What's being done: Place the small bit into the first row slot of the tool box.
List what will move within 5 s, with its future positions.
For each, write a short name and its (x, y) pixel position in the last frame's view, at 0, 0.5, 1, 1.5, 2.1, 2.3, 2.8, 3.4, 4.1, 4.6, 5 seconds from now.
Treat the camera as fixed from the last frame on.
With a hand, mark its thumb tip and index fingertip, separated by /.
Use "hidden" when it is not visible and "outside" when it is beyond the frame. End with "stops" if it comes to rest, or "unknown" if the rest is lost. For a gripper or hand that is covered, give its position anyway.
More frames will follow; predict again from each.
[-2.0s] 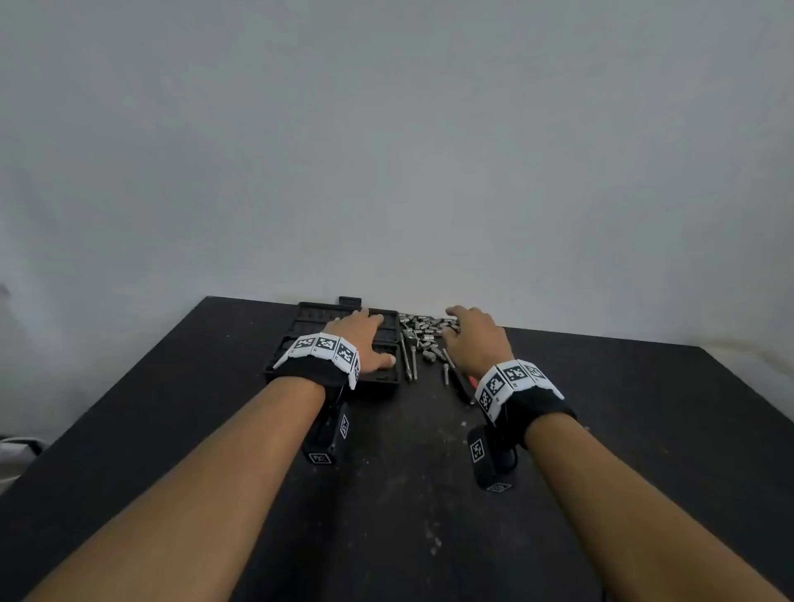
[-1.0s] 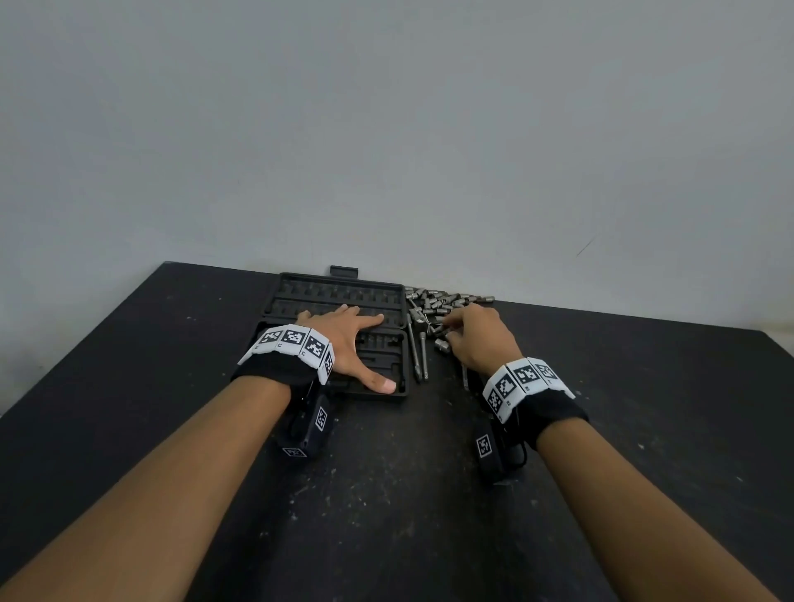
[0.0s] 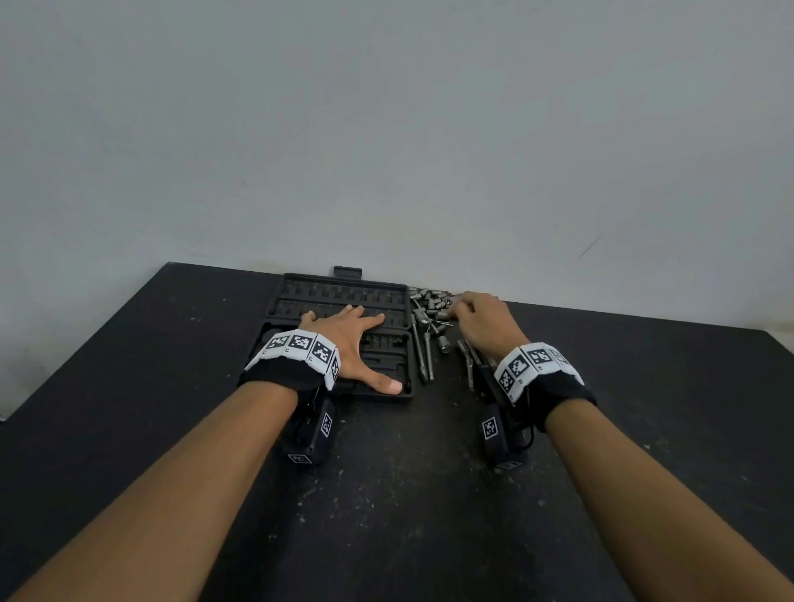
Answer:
black plastic tool box: (337, 335) (337, 335) (337, 335) (337, 335) (337, 335) (337, 335) (337, 335) (337, 335) (337, 335) (337, 335) (327, 376)
left hand: (398, 387)/(383, 313) (398, 387)/(383, 313) (398, 387)/(383, 313) (398, 387)/(382, 313) (398, 387)/(383, 313) (398, 388)/(382, 313) (399, 386)/(383, 311) (398, 387)/(383, 311) (399, 387)/(383, 313) (399, 387)/(383, 313) (387, 417)/(372, 348)
right hand: (465, 306)/(450, 316) (444, 333)/(439, 324) (503, 292)/(488, 299) (450, 298)/(454, 309) (471, 314)/(453, 313) (487, 306)/(466, 304) (465, 317)/(458, 318) (469, 309)/(499, 306) (459, 295)/(466, 310) (462, 277)/(457, 284) (427, 306)/(420, 310)

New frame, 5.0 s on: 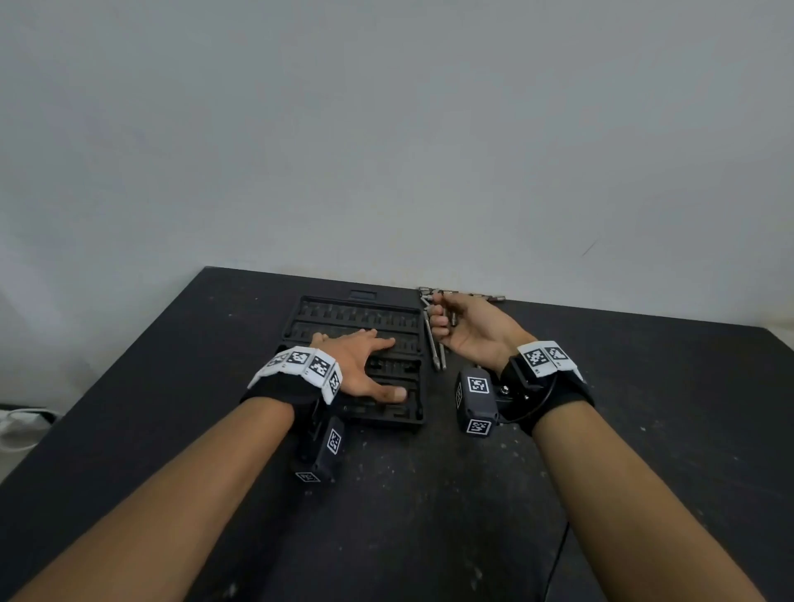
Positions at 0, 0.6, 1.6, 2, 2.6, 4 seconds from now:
black plastic tool box: (355, 360) (359, 399) (456, 494) (466, 493) stops
small metal socket bit: hidden hidden (422, 397) (411, 389) (379, 410) hidden
left hand: (408, 393)/(393, 337) (322, 388)/(297, 349) (397, 410)/(385, 389) (416, 400)/(403, 379) (385, 399)/(381, 393) (408, 414)/(384, 420)
right hand: (442, 299)/(436, 302) (428, 342)/(419, 333) (427, 393)/(420, 394) (415, 395)/(406, 390) (438, 386)/(415, 372) (430, 378)/(423, 379)

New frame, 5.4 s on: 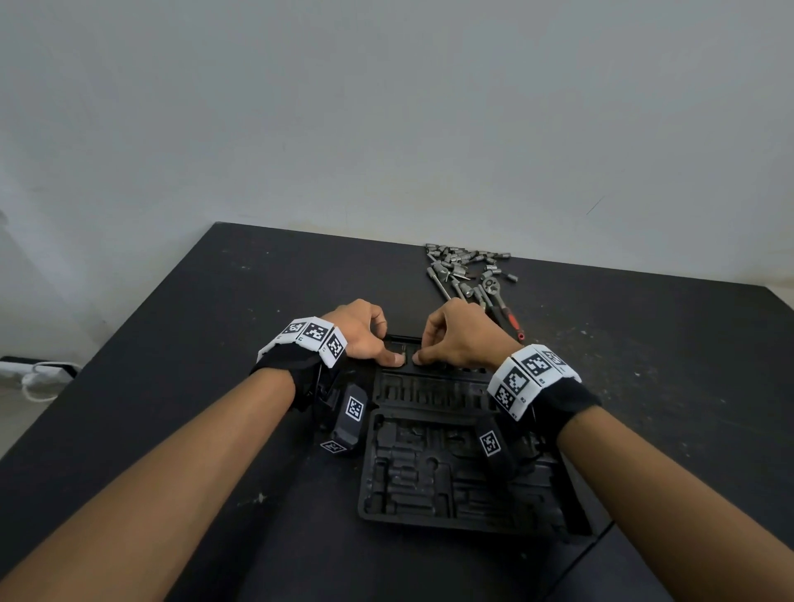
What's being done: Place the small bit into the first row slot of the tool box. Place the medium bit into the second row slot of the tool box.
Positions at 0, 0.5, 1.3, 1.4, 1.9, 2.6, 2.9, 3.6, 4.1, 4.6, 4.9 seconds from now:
small metal socket bit: hidden hidden hidden hidden hidden hidden hidden (454, 293) (449, 368) stops
left hand: (404, 362)/(381, 339) (397, 339)/(392, 338) (403, 311)/(402, 278) (405, 311)/(404, 275) (413, 313)/(409, 265) (412, 314)/(408, 266) (411, 313)/(408, 265) (412, 313)/(404, 272) (408, 328)/(401, 285) stops
right hand: (414, 360)/(428, 354) (468, 294)/(468, 300) (475, 260)/(464, 261) (472, 262)/(461, 263) (456, 269)/(463, 264) (473, 253)/(467, 266) (460, 268)/(465, 271) (459, 292)/(455, 300) (446, 362)/(446, 364) (461, 321)/(451, 330) (467, 331)/(467, 320)

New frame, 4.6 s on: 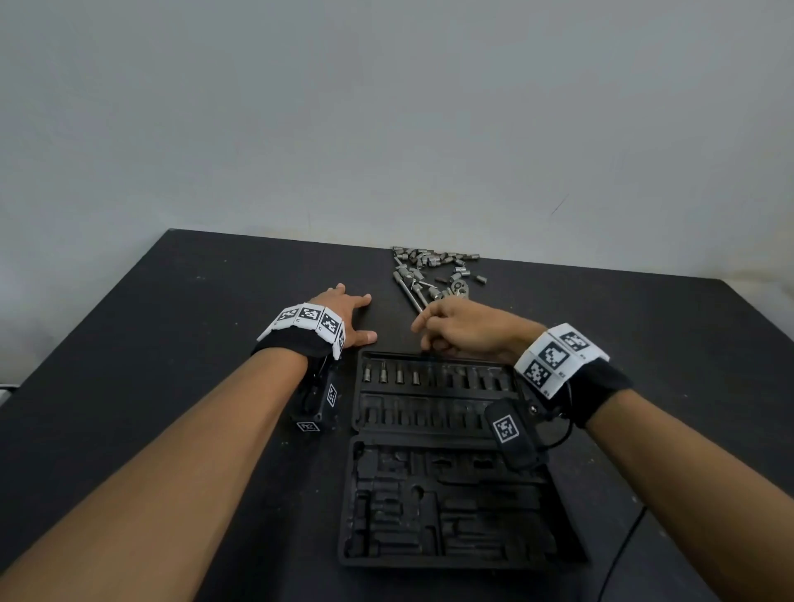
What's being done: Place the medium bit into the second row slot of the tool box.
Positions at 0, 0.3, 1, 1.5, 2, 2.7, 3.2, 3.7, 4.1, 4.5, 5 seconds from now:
small metal socket bit: hidden (431, 334) (434, 378) stops
left hand: (375, 335)/(368, 292) (375, 335)/(368, 292) (375, 335)/(370, 293) (378, 319)/(369, 292) (393, 302)/(386, 263) stops
right hand: (429, 328)/(419, 337) (434, 338)/(435, 326) (434, 372)/(430, 361) (464, 263)/(459, 265) (478, 255)/(468, 241) (453, 265)/(455, 261) (444, 266)/(441, 264) (446, 272)/(452, 267) (468, 243)/(458, 246) (448, 274)/(436, 269) (444, 270)/(444, 269)

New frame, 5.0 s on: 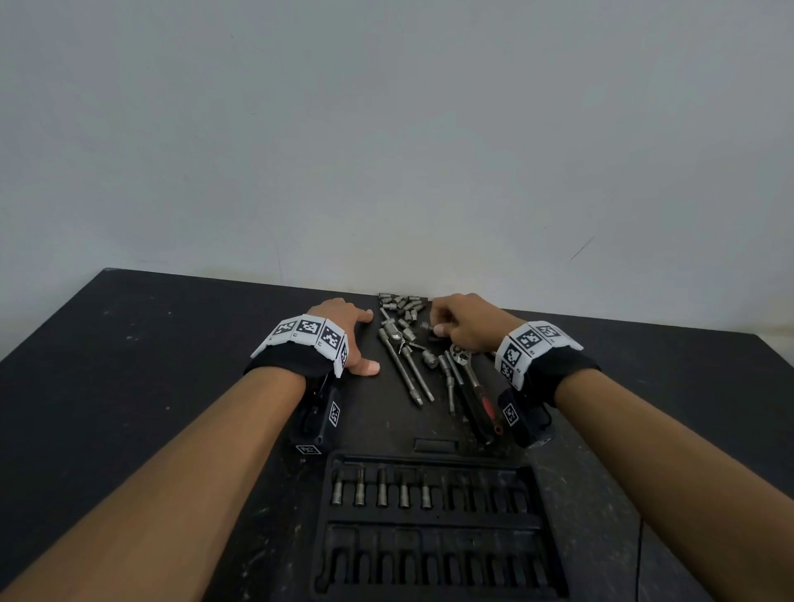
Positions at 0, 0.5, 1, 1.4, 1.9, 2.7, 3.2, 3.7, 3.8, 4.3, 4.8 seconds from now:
small metal socket bit: hidden hidden hidden hidden hidden hidden (454, 484) (447, 499) stops
left hand: (375, 370)/(369, 310) (376, 370)/(371, 310) (377, 370)/(371, 310) (377, 371)/(371, 310) (378, 370)/(371, 308) (378, 400)/(357, 372) (385, 506)/(368, 396) (373, 539)/(371, 396) (371, 545)/(372, 396) (370, 553)/(371, 397) (371, 552)/(374, 397)
right hand: (439, 327)/(440, 327) (457, 288)/(442, 300) (459, 294)/(442, 285) (459, 306)/(472, 322) (469, 323)/(467, 326) (484, 398)/(470, 401) (454, 478)/(456, 485) (446, 482)/(445, 487) (444, 490)/(445, 492) (437, 491)/(456, 488) (440, 504)/(471, 490)

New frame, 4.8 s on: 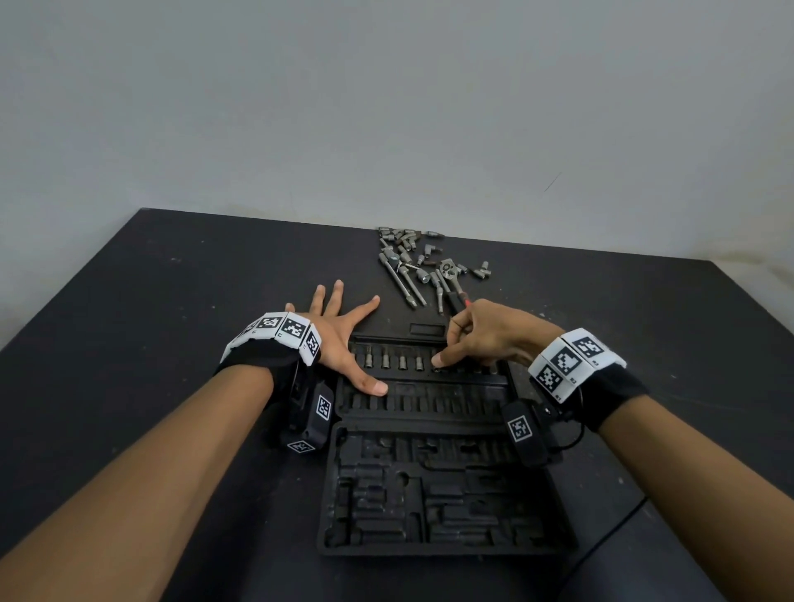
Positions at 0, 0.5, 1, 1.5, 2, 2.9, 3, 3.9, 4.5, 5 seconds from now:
small metal socket bit: hidden hidden hidden (457, 346) (453, 359) (451, 389) (451, 389) (451, 389) (447, 392) (458, 353)
right hand: (429, 364)/(452, 355) (458, 340)/(443, 329) (450, 341)/(441, 324) (460, 344)/(460, 352) (468, 353)/(459, 362) (475, 346)/(461, 334) (476, 345)/(466, 335) (464, 358)/(463, 353) (453, 392)/(452, 388) (467, 346)/(463, 348)

